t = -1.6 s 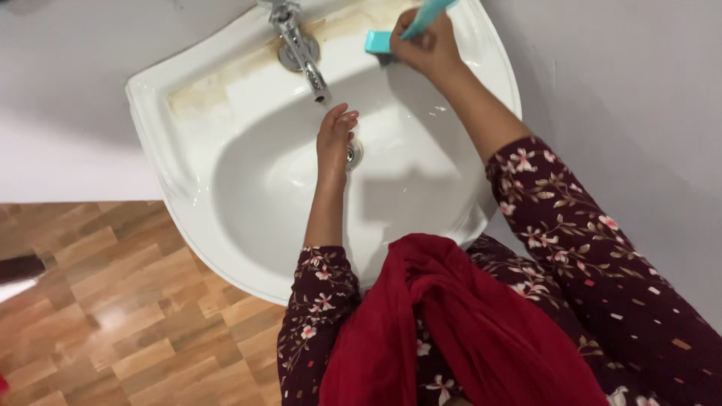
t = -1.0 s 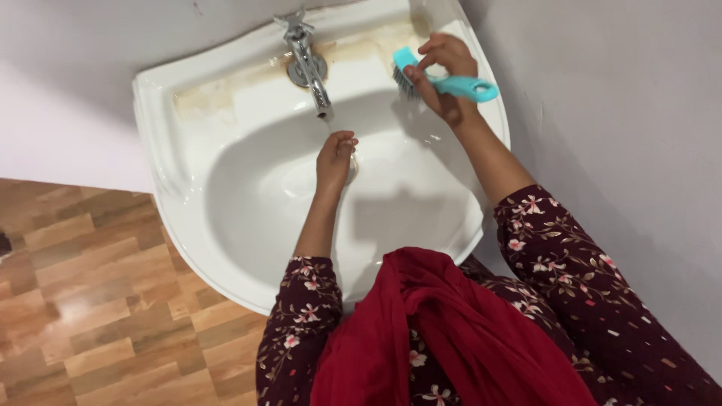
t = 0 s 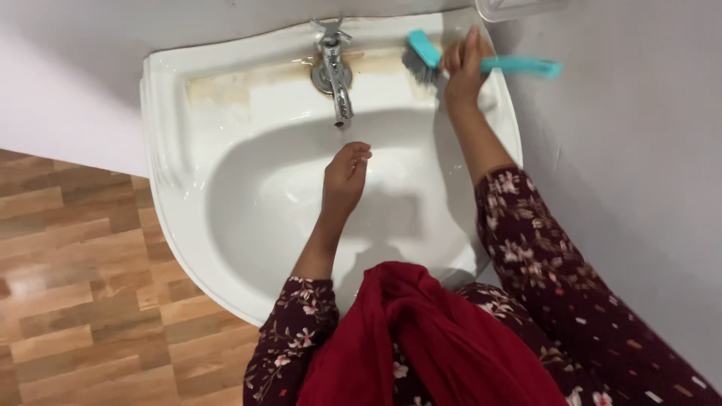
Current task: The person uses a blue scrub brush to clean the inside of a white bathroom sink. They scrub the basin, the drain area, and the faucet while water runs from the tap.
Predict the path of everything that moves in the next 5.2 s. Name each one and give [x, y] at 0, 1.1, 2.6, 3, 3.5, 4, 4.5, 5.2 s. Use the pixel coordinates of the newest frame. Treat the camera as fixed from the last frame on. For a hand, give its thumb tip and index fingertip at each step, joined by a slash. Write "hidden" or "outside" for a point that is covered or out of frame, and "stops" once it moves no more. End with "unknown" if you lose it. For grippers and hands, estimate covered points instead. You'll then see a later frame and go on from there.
turquoise scrub brush: [476, 63] [453, 52] [447, 92] [451, 86] [428, 79] [421, 89] [412, 96] [412, 96]
left hand: [361, 164]/[364, 153] [368, 175]/[368, 159] [362, 200]/[363, 184] [361, 204]/[361, 184] [362, 211]/[361, 188] [361, 212]/[359, 190] stops
right hand: [472, 50]/[465, 74] [443, 38]/[436, 67] [436, 103]/[418, 79] [437, 72]/[429, 59] [430, 54]/[430, 45] [431, 62]/[434, 53] [427, 114]/[412, 89] [401, 87]/[399, 57]

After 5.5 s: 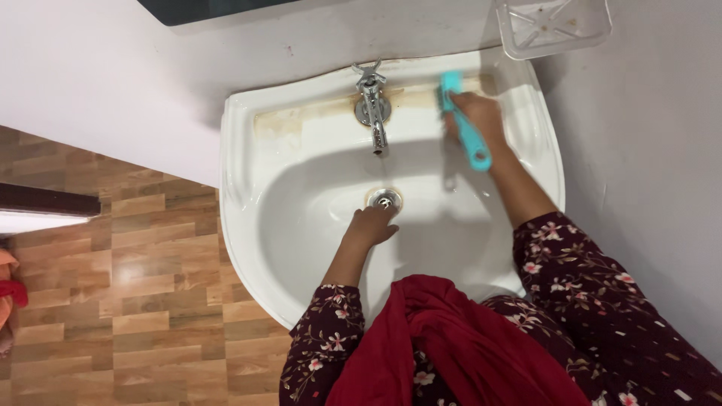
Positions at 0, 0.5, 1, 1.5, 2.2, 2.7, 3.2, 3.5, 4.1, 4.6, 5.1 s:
turquoise scrub brush: [463, 121] [461, 123] [475, 110] [487, 109] [428, 161] [436, 157] [434, 207] [410, 222] [425, 225] [431, 215] [415, 244]
left hand: [395, 230]/[392, 212] [394, 229]/[392, 211] [393, 230]/[391, 211] [394, 229]/[393, 212] [394, 229]/[393, 210] [385, 224]/[378, 211] [366, 209]/[360, 197] [358, 203]/[355, 189] [361, 206]/[362, 186] [366, 210]/[363, 198] [370, 211]/[365, 197]
right hand: [449, 116]/[447, 95] [449, 110]/[442, 106] [461, 102]/[459, 81] [458, 105]/[455, 84] [409, 147]/[396, 126] [413, 152]/[394, 129] [408, 195]/[396, 180] [397, 227]/[392, 220] [425, 207]/[404, 206] [415, 205]/[414, 185] [394, 245]/[371, 224]

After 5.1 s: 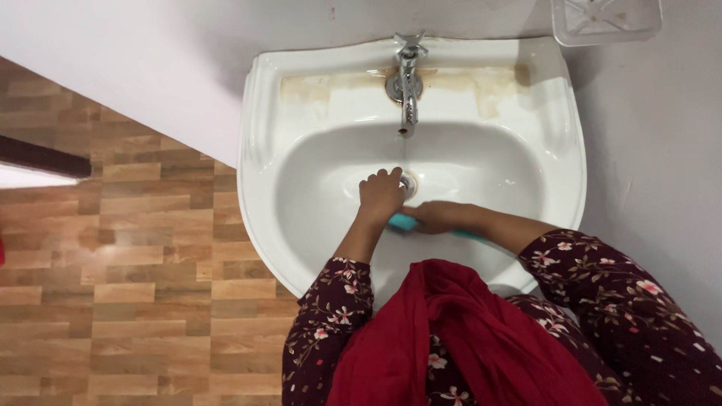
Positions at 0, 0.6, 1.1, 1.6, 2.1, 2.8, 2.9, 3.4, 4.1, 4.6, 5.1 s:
turquoise scrub brush: [440, 229] [427, 219] [419, 192] [436, 202] [436, 203] [432, 186] [433, 185] [448, 210] [450, 210] [454, 211] [464, 192]
left hand: [401, 190]/[397, 176] [397, 189]/[393, 176] [404, 190]/[395, 173] [440, 214]/[438, 199] [442, 233]/[440, 219] [410, 198]/[404, 185] [409, 196]/[404, 183] [407, 199]/[401, 184] [407, 203]/[399, 186] stops
right hand: [419, 228]/[397, 205] [439, 224]/[412, 205] [424, 197]/[426, 190] [437, 207]/[430, 198] [440, 204]/[436, 198] [438, 197]/[427, 185] [445, 196]/[424, 176] [430, 219]/[401, 220] [434, 223]/[406, 223] [437, 224]/[407, 222] [445, 202]/[415, 193]

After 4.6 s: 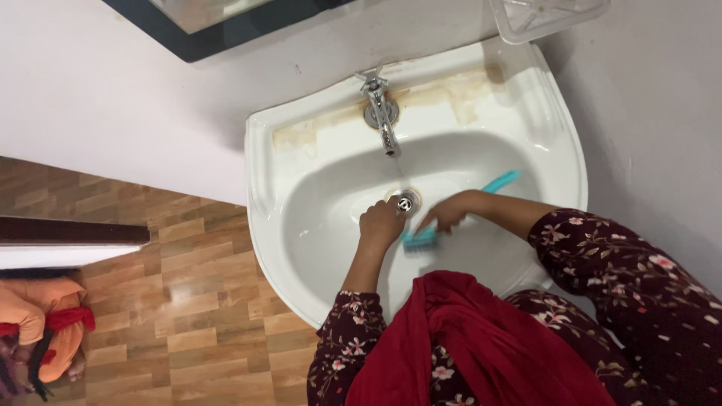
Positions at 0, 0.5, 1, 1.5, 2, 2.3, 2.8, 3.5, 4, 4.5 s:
turquoise scrub brush: [458, 211] [466, 189] [471, 177] [466, 179] [470, 177] [458, 211] [464, 196] [456, 204] [451, 225] [461, 213]
left hand: [403, 215]/[396, 201] [407, 218]/[399, 199] [408, 218]/[400, 204] [407, 217]/[398, 199] [408, 218]/[399, 199] [409, 218]/[400, 200] [408, 218]/[403, 204] [403, 219]/[395, 215] [392, 206]/[389, 198] [388, 200]/[383, 198]
right hand: [443, 227]/[414, 230] [448, 204]/[418, 200] [450, 191]/[420, 186] [448, 190]/[420, 185] [450, 190]/[422, 182] [442, 228]/[416, 230] [444, 211]/[417, 216] [437, 220]/[405, 219] [441, 246]/[412, 251] [446, 236]/[415, 237]

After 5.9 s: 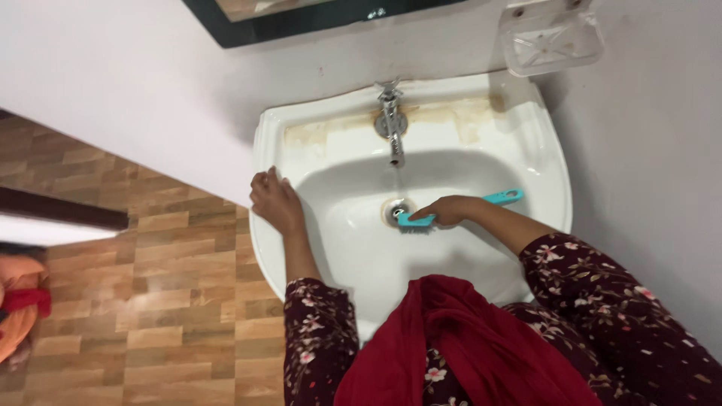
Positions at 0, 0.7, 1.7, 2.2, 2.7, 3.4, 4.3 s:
turquoise scrub brush: [460, 210] [456, 205] [451, 195] [446, 209] [439, 216] [448, 202] [435, 221]
left hand: [282, 176]/[271, 166] [277, 184]/[267, 178] [375, 195]/[373, 190] [380, 197]/[377, 189] [390, 220]/[391, 204] [388, 224]/[388, 208] [386, 224]/[384, 207]
right hand: [438, 223]/[409, 219] [435, 220]/[409, 216] [427, 209]/[420, 210] [429, 224]/[404, 223] [418, 235]/[394, 229] [426, 222]/[401, 216] [415, 240]/[388, 231]

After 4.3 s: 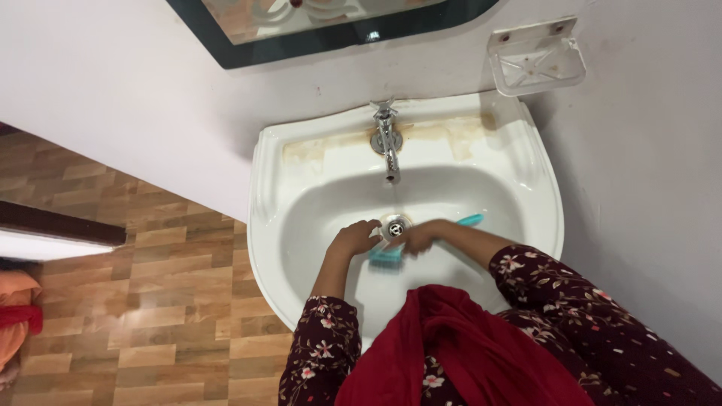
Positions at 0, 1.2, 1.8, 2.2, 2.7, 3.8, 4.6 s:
turquoise scrub brush: [428, 238] [435, 224] [423, 235] [435, 217] [435, 222] [429, 211] [425, 228]
left hand: [380, 240]/[378, 224] [378, 241]/[375, 227] [375, 242]/[375, 225] [375, 241]/[373, 227] [370, 238]/[368, 225] [462, 376]/[505, 350] [467, 405]/[493, 401]
right hand: [408, 256]/[381, 248] [418, 236]/[393, 234] [405, 249]/[377, 247] [418, 227]/[390, 223] [416, 233]/[388, 228] [407, 216]/[381, 211] [409, 239]/[378, 237]

